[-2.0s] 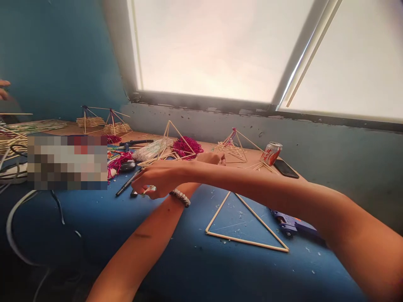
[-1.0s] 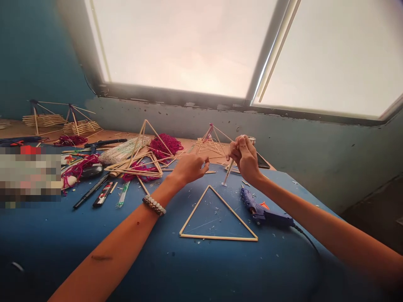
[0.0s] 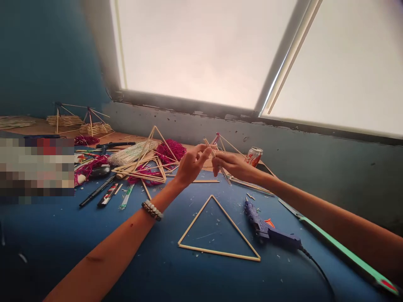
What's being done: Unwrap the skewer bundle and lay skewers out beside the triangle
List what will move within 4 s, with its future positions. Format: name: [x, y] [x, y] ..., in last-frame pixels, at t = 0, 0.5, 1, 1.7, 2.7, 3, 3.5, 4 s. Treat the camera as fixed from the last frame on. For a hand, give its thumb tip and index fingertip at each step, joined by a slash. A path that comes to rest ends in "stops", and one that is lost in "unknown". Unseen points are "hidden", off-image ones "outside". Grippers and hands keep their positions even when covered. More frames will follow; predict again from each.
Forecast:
thin wooden stick: [215, 156] [211, 149] [188, 145] [196, 153] [212, 167] [214, 168] [231, 163] [214, 174]
left hand: [209, 150]/[211, 154] [203, 137]/[205, 143] [174, 129]/[179, 136] [187, 138]/[193, 144] [209, 145]/[214, 151] [207, 142]/[212, 148] [208, 151]/[206, 152] [193, 176]/[190, 177]
right hand: [211, 159]/[215, 172] [217, 158]/[219, 169] [248, 187]/[248, 195] [279, 242]/[275, 235] [222, 189]/[221, 205] [226, 192]/[217, 201] [258, 169]/[251, 179] [232, 173]/[241, 184]

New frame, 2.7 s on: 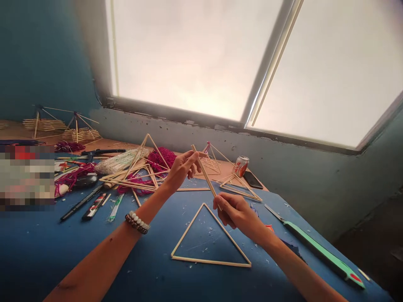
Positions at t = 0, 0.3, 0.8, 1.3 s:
thin wooden stick: [205, 174] [207, 175] [222, 170] [206, 180]
left hand: [202, 153]/[207, 158] [200, 150]/[205, 156] [201, 159]/[199, 160] [186, 183]/[183, 184]
right hand: [215, 194]/[214, 211] [219, 197]/[210, 207] [246, 175]/[240, 185] [223, 180]/[231, 190]

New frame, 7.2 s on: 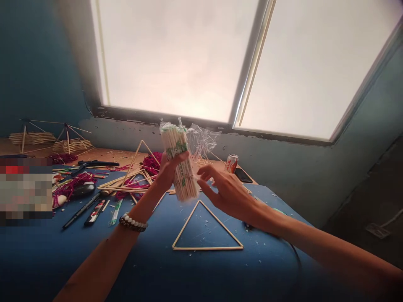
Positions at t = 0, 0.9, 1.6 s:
plastic bag of wrapped skewers: [194, 164] [213, 179] [200, 178]
right hand: [202, 179]/[200, 176] [231, 168]/[230, 166] [234, 178]/[230, 172]

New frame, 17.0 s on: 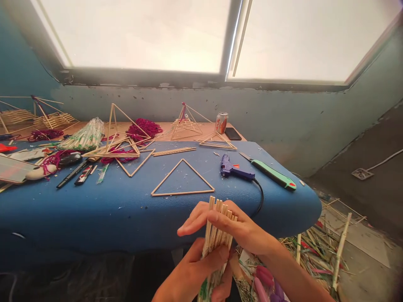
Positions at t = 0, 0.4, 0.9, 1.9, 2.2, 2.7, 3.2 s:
bunch of wooden skewers: [218, 239] [222, 228] [226, 209] [219, 123] [176, 122] [175, 130] [177, 145]
clear green-printed skewer wrappers: [208, 284] [215, 250] [208, 244] [142, 231] [154, 130] [158, 135] [163, 147]
left hand: [225, 244]/[228, 259] [222, 249]/[222, 265] [216, 246]/[220, 268] [155, 241]/[147, 257] [167, 145]/[153, 143] [154, 146]/[152, 148] [156, 154]/[156, 155]
right hand: [207, 212]/[185, 236] [221, 193]/[206, 229] [234, 153]/[234, 181] [238, 68]/[235, 99] [183, 80]/[181, 105] [174, 116]/[173, 123] [183, 150]/[182, 146]

